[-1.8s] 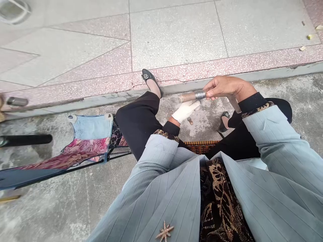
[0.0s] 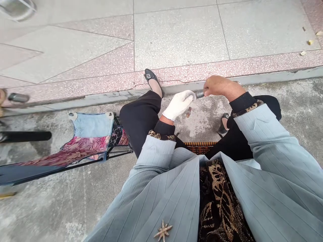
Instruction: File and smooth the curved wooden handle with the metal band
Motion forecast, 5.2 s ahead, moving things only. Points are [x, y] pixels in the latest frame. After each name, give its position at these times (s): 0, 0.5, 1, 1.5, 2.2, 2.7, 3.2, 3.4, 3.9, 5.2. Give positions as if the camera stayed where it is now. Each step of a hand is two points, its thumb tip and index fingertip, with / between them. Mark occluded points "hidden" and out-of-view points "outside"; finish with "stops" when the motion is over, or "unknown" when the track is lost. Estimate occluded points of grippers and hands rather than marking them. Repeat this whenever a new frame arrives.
curved wooden handle with metal band: [203, 94] [206, 84] [208, 72] [210, 106] [205, 78] [207, 81] [205, 108] [203, 112] [203, 87] [204, 82]
thin brown stick-like file: [188, 112] [193, 119] [190, 118] [191, 116] [207, 115] [197, 116] [186, 118] [187, 117] [190, 120] hidden
small coil of thin wire: [192, 97] [193, 98] [200, 105] [195, 102] [198, 105] [197, 104] [191, 99] [190, 98] [192, 100] hidden
left hand: [192, 98]/[194, 101] [198, 98]/[197, 103] [201, 104]/[202, 108] [196, 104]/[198, 106] [199, 105]/[200, 109] [202, 102]/[200, 108] [194, 99]/[195, 102] [192, 99]/[193, 101] [200, 98]/[197, 104] unknown
right hand: [205, 97]/[207, 95] [202, 87]/[200, 88] [201, 73]/[205, 76] [211, 109]/[212, 108] [200, 82]/[202, 82] [205, 83]/[208, 83] [207, 109]/[207, 110] [206, 114]/[205, 115] [201, 91]/[200, 90] [201, 86]/[202, 88]

